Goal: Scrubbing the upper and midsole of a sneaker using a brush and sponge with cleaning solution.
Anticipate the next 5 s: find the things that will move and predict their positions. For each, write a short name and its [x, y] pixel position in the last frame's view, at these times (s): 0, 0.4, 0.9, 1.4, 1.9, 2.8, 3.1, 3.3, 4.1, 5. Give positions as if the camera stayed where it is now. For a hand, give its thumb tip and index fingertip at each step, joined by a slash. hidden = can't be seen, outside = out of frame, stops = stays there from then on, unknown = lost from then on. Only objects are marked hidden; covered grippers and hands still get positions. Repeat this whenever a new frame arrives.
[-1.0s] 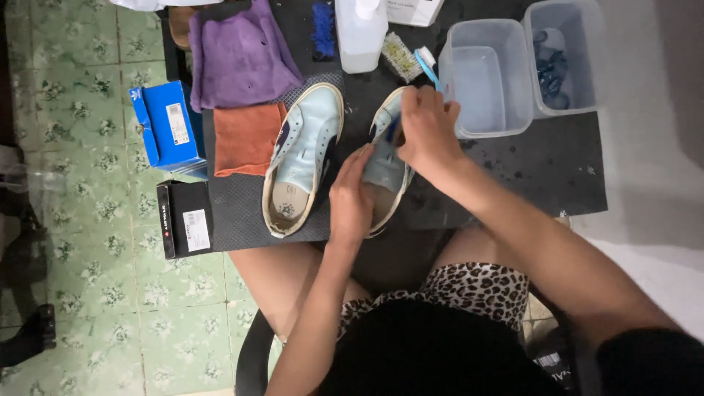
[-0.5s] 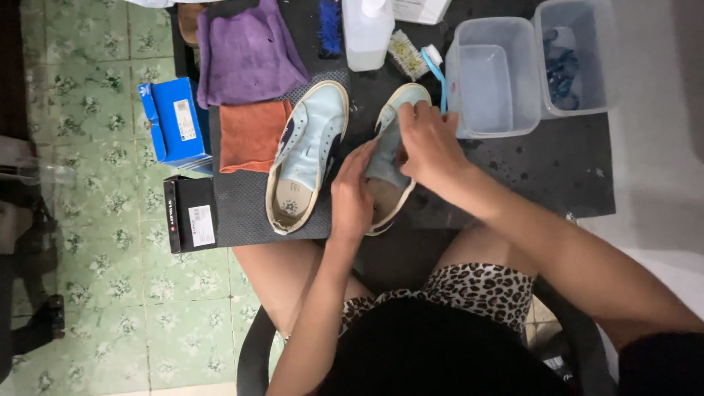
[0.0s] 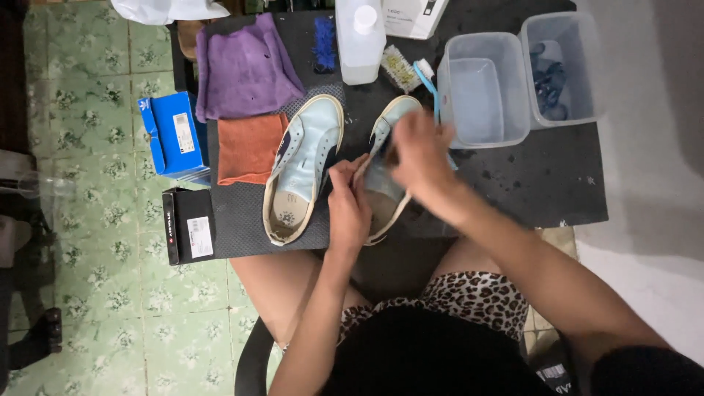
wooden brush with blue bristles: [394, 152] [444, 119] [428, 125] [412, 135] [406, 128] [396, 144] [400, 135] [388, 164] hidden [395, 144]
left hand: [359, 177]/[358, 166] [370, 193]/[382, 167] [397, 210]/[391, 188] [388, 201]/[349, 161] [387, 208]/[347, 167] [378, 222]/[350, 164] [379, 222]/[349, 164] [389, 221]/[349, 158] [351, 199]/[357, 187] [344, 200]/[355, 193]
right hand: [398, 169]/[401, 134] [436, 136]/[466, 100] [412, 145]/[426, 108] [392, 157]/[401, 125] [395, 140]/[397, 117] [377, 168]/[377, 140] [376, 167]/[373, 145] [368, 194]/[365, 174] [383, 206]/[379, 185] [382, 159]/[388, 142]

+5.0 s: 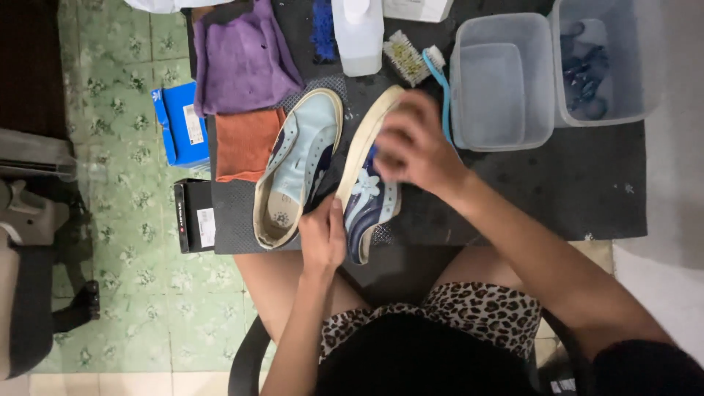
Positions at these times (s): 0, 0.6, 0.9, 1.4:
wooden brush with blue bristles: [387, 143] [385, 145] [384, 146] [389, 159]
right hand: [374, 160]/[380, 142] [354, 174]/[359, 161] [362, 159]/[367, 144] [373, 206]/[375, 190]

